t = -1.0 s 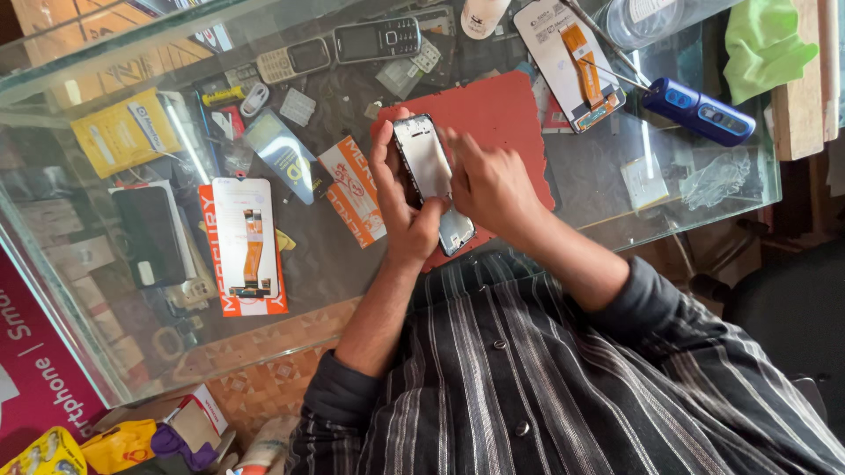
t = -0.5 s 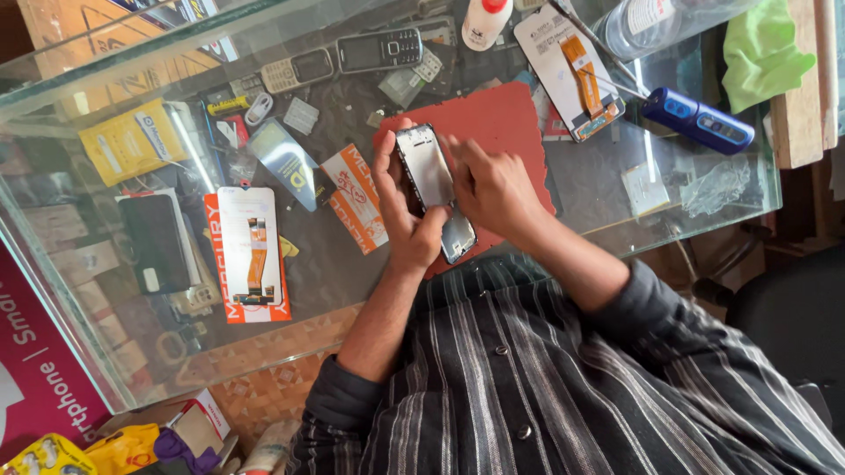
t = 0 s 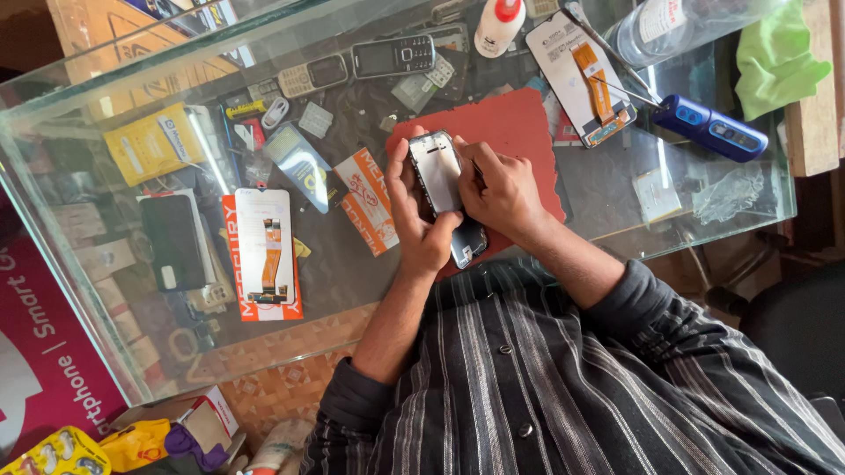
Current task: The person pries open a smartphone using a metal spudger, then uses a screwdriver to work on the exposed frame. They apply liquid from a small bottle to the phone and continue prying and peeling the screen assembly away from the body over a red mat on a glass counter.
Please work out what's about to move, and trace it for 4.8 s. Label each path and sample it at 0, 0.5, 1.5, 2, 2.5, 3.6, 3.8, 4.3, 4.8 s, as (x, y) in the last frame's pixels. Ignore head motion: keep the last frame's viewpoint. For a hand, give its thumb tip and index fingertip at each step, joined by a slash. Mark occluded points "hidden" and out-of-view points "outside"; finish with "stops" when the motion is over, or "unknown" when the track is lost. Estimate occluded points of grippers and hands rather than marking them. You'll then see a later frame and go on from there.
right hand: (466, 160)/(458, 145) (465, 168)/(454, 147) (467, 163)/(469, 161) (466, 163)/(464, 156) (467, 169)/(457, 149) (465, 166)/(457, 147) (465, 169)/(456, 143) (462, 172)/(454, 145) (471, 163)/(469, 153)

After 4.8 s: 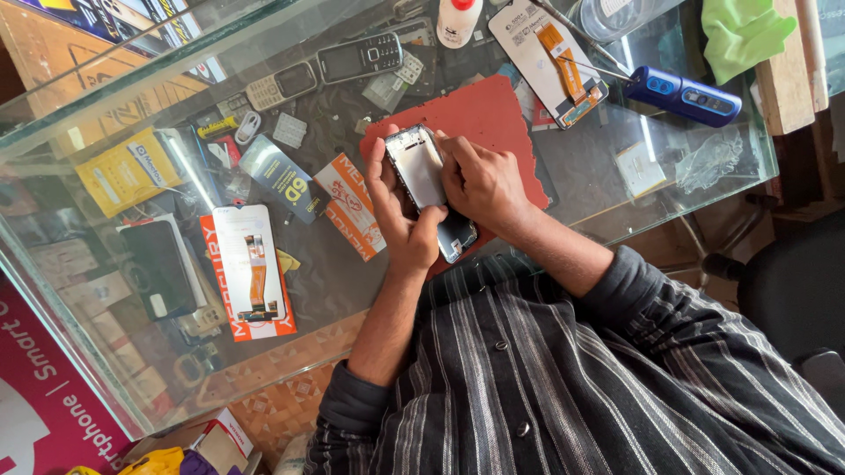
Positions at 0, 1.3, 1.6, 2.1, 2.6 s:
right hand: (451, 157)/(447, 147) (459, 172)/(451, 151) (470, 197)/(460, 176) (493, 248)/(481, 221) (472, 203)/(459, 177)

